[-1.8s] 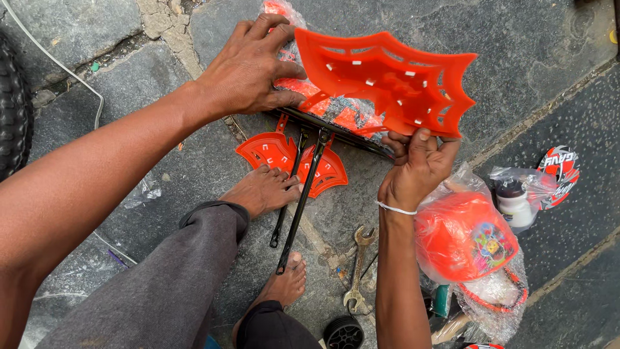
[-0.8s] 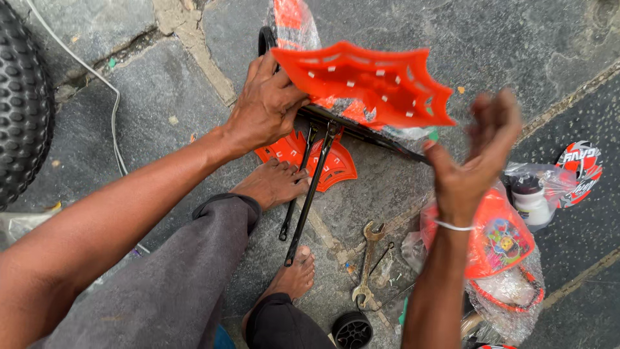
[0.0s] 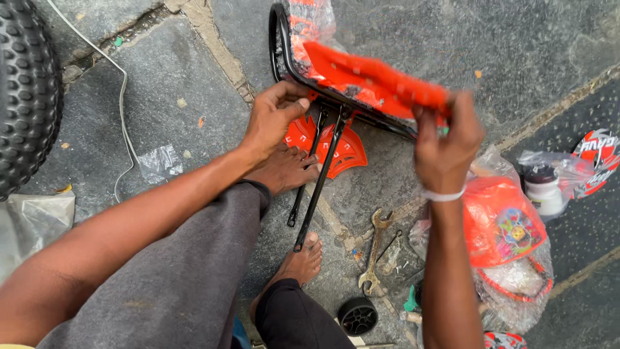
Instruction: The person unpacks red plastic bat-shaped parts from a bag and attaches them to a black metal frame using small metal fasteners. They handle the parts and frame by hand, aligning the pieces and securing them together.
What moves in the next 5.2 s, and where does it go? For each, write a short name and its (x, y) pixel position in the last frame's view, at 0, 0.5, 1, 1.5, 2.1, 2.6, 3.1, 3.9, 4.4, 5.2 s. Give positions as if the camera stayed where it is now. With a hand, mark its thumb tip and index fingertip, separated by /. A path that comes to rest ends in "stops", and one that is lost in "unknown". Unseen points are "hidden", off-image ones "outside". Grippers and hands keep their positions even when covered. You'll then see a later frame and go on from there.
red and white bat-shaped plastic panel: (378, 81) (353, 111) (349, 158) (363, 125) (368, 123) (344, 156) (343, 156) (337, 147) (334, 149) (338, 154)
black metal carrier frame with bubble-wrapped seat: (344, 102) (341, 88) (354, 105) (369, 105) (349, 95) (343, 91) (339, 90) (339, 89) (338, 93) (344, 95)
left hand: (307, 103)/(310, 96) (289, 73)/(313, 85) (322, 115)/(328, 97) (331, 95)/(331, 96) (322, 90)/(323, 97) (325, 117)/(329, 99) (310, 103)/(323, 101) (314, 104)/(321, 99) (318, 94)/(323, 100) (323, 95)/(325, 99)
right hand: (424, 104)/(436, 108) (413, 146)/(403, 124) (360, 216)/(371, 201) (398, 278)/(402, 278) (466, 136)/(469, 120) (349, 104)/(353, 94) (328, 112)/(332, 111) (308, 138)/(325, 97) (307, 149)/(324, 109) (308, 148)/(324, 109)

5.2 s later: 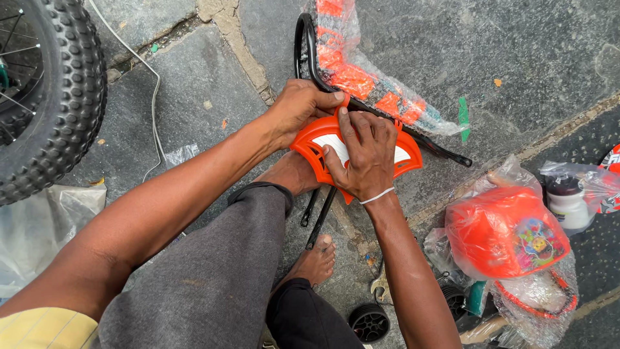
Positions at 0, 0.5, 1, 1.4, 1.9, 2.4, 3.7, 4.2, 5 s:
red and white bat-shaped plastic panel: (355, 155) (346, 144) (376, 156) (376, 151) (368, 151) (366, 153) (367, 168) stops
black metal carrier frame with bubble-wrapped seat: (362, 97) (355, 85) (377, 101) (377, 101) (366, 99) (367, 101) (384, 117) (376, 111) (381, 112)
left hand: (341, 97)/(343, 101) (327, 88)/(315, 93) (347, 96)/(342, 104) (342, 92)/(337, 103) (336, 85)/(341, 99) (335, 88)/(341, 102) (360, 115)/(358, 109) (348, 110)/(346, 108) (355, 110)/(354, 103)
right hand: (325, 148)/(342, 111) (374, 217)/(386, 210) (354, 170)/(383, 142) (329, 150)/(351, 110) (322, 149)/(345, 109) (319, 148)/(343, 109) (414, 288)/(414, 291) unknown

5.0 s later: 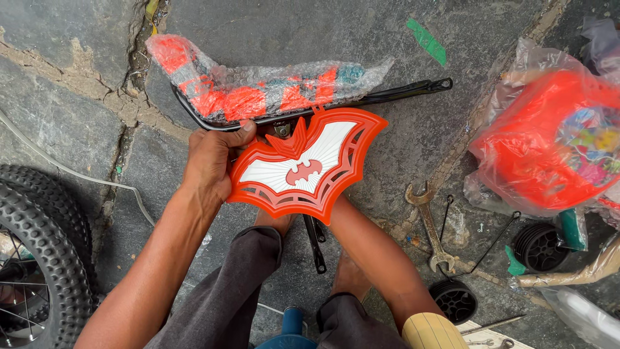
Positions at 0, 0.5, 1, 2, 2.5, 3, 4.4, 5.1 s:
red and white bat-shaped plastic panel: (302, 165) (301, 163) (298, 163) (293, 165) (296, 168) (289, 162) (290, 155) (288, 161)
left hand: (250, 125)/(247, 117) (250, 125)/(250, 118) (248, 124)/(249, 116) (234, 132)/(243, 133) (243, 130)/(248, 125) (238, 129)/(241, 129) (246, 120)/(245, 112) (243, 124)/(243, 117)

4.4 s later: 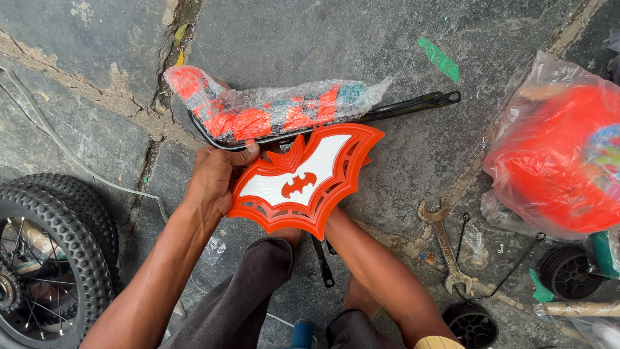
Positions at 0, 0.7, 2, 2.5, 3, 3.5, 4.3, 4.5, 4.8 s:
red and white bat-shaped plastic panel: (298, 179) (296, 186) (302, 181) (308, 182) (301, 181) (308, 158) (296, 207) (290, 205) (283, 205)
black metal carrier frame with bubble-wrapped seat: (283, 126) (282, 130) (282, 127) (288, 128) (280, 130) (324, 101) (282, 131) (281, 135) (273, 129)
left hand: (256, 146)/(257, 138) (253, 150)/(255, 143) (258, 149)/(260, 143) (261, 150)/(264, 141) (248, 153)/(224, 141) (343, 131)/(315, 116) (334, 188)/(304, 170) (338, 193)/(305, 171) (326, 211)/(304, 176)

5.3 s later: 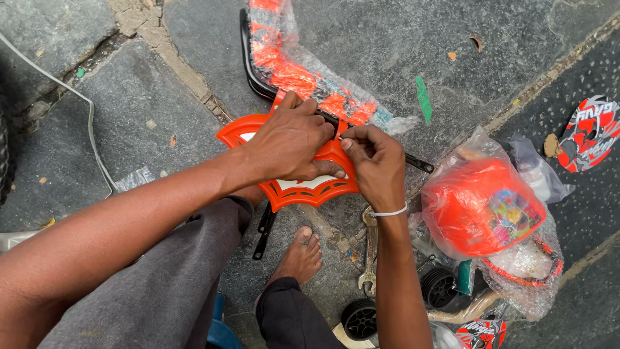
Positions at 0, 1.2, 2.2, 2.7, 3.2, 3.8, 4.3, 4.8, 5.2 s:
red and white bat-shaped plastic panel: (291, 165) (304, 173) (305, 172) (307, 171) (301, 171) (299, 175) (308, 175) (310, 175) (304, 165)
black metal carrier frame with bubble-wrapped seat: (305, 95) (341, 105) (343, 106) (346, 106) (339, 108) (333, 107) (343, 110) (344, 110) (341, 98)
left hand: (340, 181)/(317, 142) (352, 135)/(332, 140) (352, 132)/(332, 143) (353, 129)/(331, 145) (350, 137)/(330, 138) (340, 142)/(328, 135) (344, 139)/(337, 131) (342, 136)/(336, 128) (333, 125)/(334, 117)
right hand: (344, 143)/(346, 137) (351, 137)/(348, 120) (340, 128)/(338, 118) (332, 132)/(329, 123) (334, 137)/(332, 128) (340, 146)/(333, 131) (348, 153)/(338, 134) (343, 162)/(337, 133) (367, 185)/(367, 174)

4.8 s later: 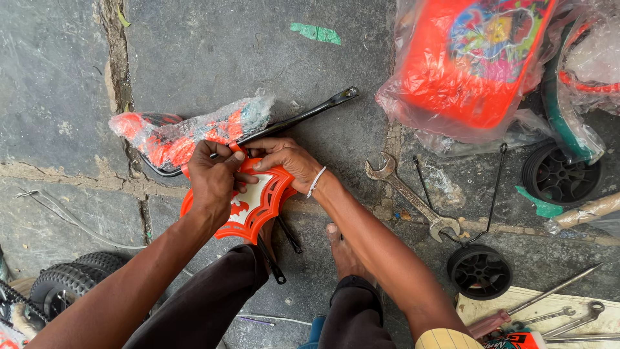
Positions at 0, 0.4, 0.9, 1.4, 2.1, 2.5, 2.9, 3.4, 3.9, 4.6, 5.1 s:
black metal carrier frame with bubble-wrapped seat: (213, 138) (204, 133) (225, 125) (211, 135) stops
right hand: (258, 168)/(241, 151) (287, 169)/(287, 158) (469, 204)/(476, 194) (368, 183)/(366, 180) (252, 153)/(243, 149) stops

